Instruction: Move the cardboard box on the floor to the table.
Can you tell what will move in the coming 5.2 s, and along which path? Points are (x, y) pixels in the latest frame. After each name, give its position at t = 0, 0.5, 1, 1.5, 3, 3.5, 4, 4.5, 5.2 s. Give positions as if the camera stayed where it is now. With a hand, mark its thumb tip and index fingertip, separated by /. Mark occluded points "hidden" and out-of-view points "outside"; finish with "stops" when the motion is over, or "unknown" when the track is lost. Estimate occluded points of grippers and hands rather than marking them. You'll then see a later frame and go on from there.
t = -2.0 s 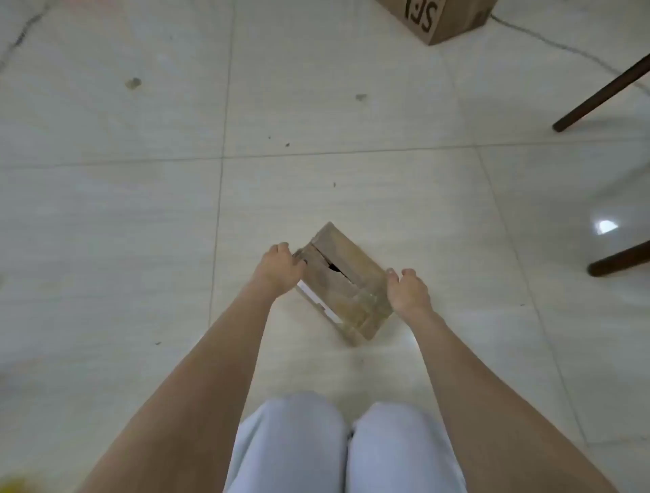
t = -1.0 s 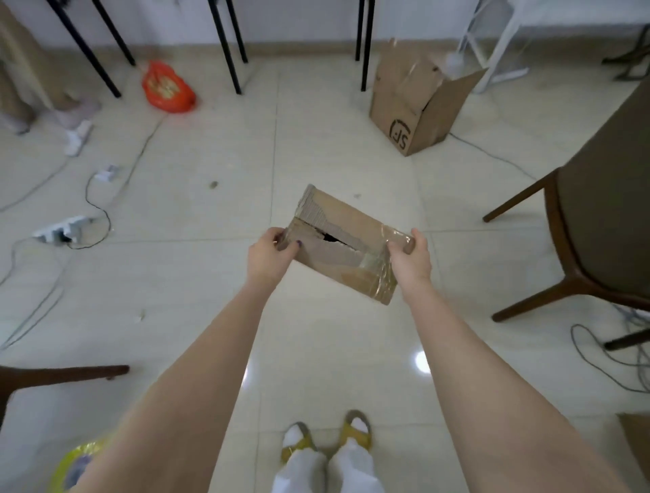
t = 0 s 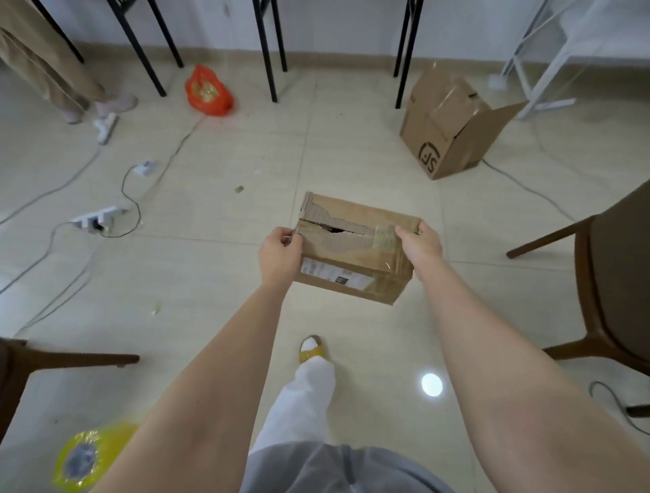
large cardboard box with torn top: (353, 248) (357, 152) (369, 94) (343, 56) outside outside outside outside outside
left hand: (295, 235)/(297, 234) (311, 140)/(311, 141) (332, 82)/(328, 85) (308, 50)/(306, 53) outside outside outside outside outside
right hand: (396, 225)/(402, 226) (392, 136)/(408, 139) (396, 83)/(407, 94) (360, 44)/(370, 52) outside outside outside outside outside

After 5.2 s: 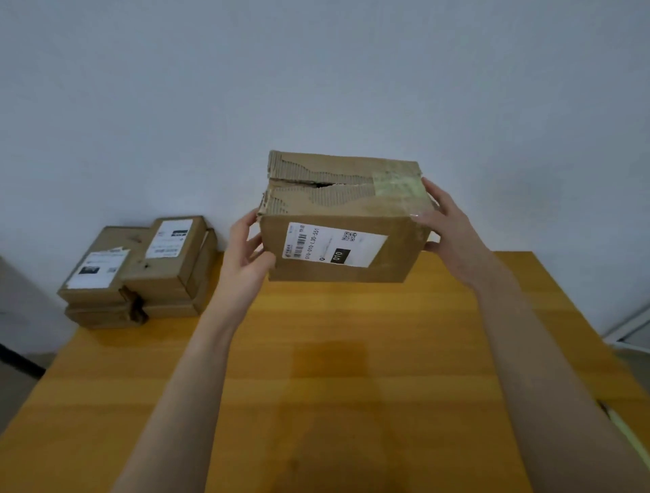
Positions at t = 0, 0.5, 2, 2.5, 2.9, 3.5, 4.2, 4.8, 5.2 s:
large cardboard box with torn top: (343, 218) (347, 207) (332, 163) (340, 177) (349, 201) (380, 255) (393, 260) (425, 245) (429, 246)
left hand: (277, 254)/(265, 208) (260, 196)/(279, 158) (208, 160)/(248, 168) (268, 137)/(282, 128) (315, 230)/(302, 201) (352, 266)/(336, 251) (373, 255)/(367, 248) (404, 242)/(390, 238) (382, 253)/(370, 258)
right hand: (408, 213)/(415, 177) (414, 190)/(397, 203) (423, 147)/(403, 157) (438, 183)/(400, 213) (401, 193)/(402, 187) (427, 249)/(432, 254) (438, 250)/(441, 256) (473, 233)/(478, 239) (484, 250)/(482, 262)

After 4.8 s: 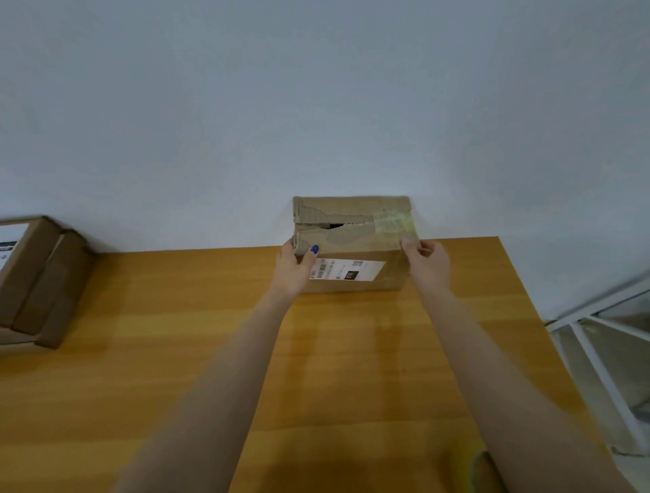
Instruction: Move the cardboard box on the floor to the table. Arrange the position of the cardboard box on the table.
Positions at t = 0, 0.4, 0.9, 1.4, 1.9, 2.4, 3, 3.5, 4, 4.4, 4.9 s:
small flat cardboard box with label: (18, 266) (18, 266) (18, 266) (18, 266) (18, 266) (18, 266) (13, 271) outside outside outside outside
left hand: (313, 250)/(300, 240) (279, 270)/(270, 271) (143, 365)/(125, 337) outside outside outside outside outside outside outside outside
right hand: (405, 236)/(416, 241) (415, 263)/(417, 274) (245, 341)/(258, 341) (80, 363)/(106, 362) outside/(23, 350) outside/(7, 307) outside/(16, 298) outside outside outside outside

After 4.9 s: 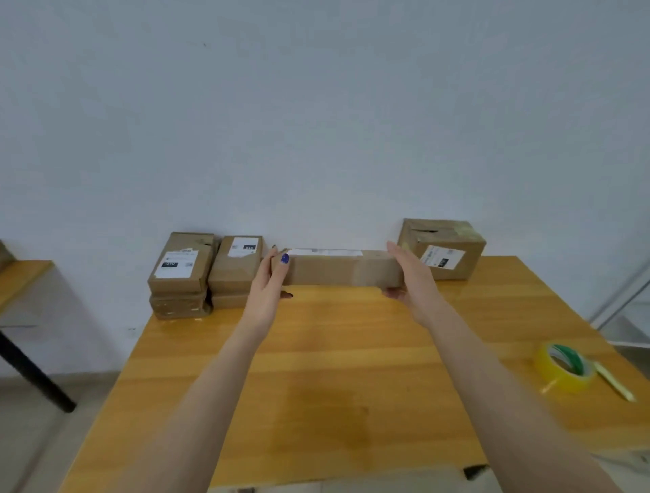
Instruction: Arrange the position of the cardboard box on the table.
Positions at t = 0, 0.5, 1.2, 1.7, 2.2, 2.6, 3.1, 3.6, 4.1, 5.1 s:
small flat cardboard box with label: (338, 267) (329, 226) (339, 188) (334, 189) (338, 192) (326, 190) (339, 260) (365, 269) (367, 265) (371, 258)
left hand: (286, 260)/(278, 245) (275, 216)/(277, 242) (283, 195)/(283, 209) (246, 200)/(245, 168) (274, 172)/(278, 150) (273, 203)/(274, 185) (309, 265)/(299, 263) (334, 273)/(323, 276) (341, 270)/(332, 272) (349, 272)/(346, 274)
right hand: (384, 243)/(382, 246) (396, 198)/(396, 188) (416, 152)/(394, 172) (375, 186)/(373, 196) (376, 212)/(361, 225) (372, 199)/(382, 169) (376, 254)/(377, 261) (396, 269)/(396, 281) (396, 262)/(395, 276) (386, 268)/(387, 271)

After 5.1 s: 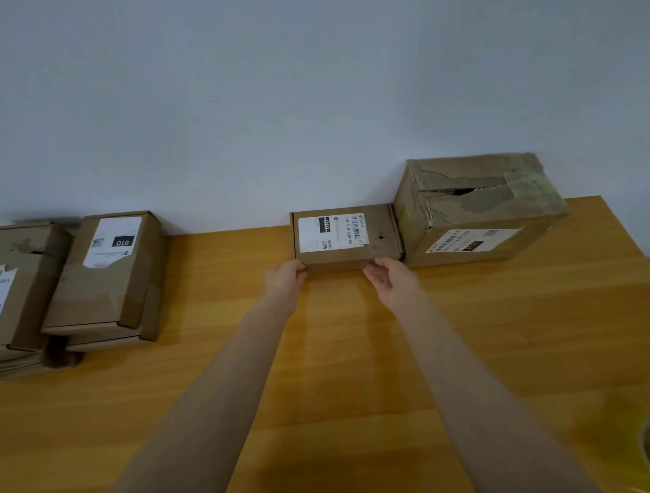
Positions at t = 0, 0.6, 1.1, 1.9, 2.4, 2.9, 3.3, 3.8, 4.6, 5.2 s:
flat cardboard box with torn label: (22, 287) (22, 287) (22, 287) (15, 290) outside outside outside outside (140, 314) (297, 322)
left hand: (305, 271)/(302, 267) (259, 273)/(262, 266) (50, 295)/(59, 276) (28, 336)/outside outside outside outside outside (4, 340)/(24, 302) (216, 364)/(204, 314)
right hand: (369, 263)/(373, 259) (328, 273)/(331, 268) (166, 297)/(154, 303) (63, 349)/(56, 347) outside/(5, 290) outside outside outside (187, 342)/(214, 328) (370, 362)/(382, 348)

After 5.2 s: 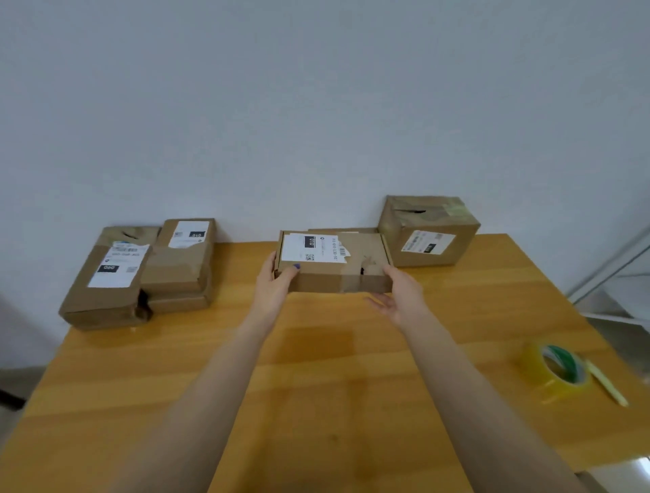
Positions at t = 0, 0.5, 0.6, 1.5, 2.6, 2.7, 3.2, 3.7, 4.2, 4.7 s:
flat cardboard box with torn label: (333, 261) (371, 294) (367, 289) (436, 283) stops
left hand: (297, 265)/(281, 250) (356, 316)/(331, 288) (350, 310)/(328, 282) (414, 305)/(402, 296) (417, 295)/(404, 294) (415, 289)/(393, 287) (394, 274)/(372, 267) (244, 307)/(223, 292) (189, 304)/(164, 294) (174, 280)/(136, 270)
right hand: (380, 269)/(385, 269) (415, 294)/(417, 297) (411, 288)/(412, 292) (480, 286)/(479, 286) (479, 294)/(473, 294) (488, 288)/(479, 288) (468, 262)/(464, 262) (355, 277)/(357, 276) (280, 272)/(282, 271) (208, 272)/(215, 272)

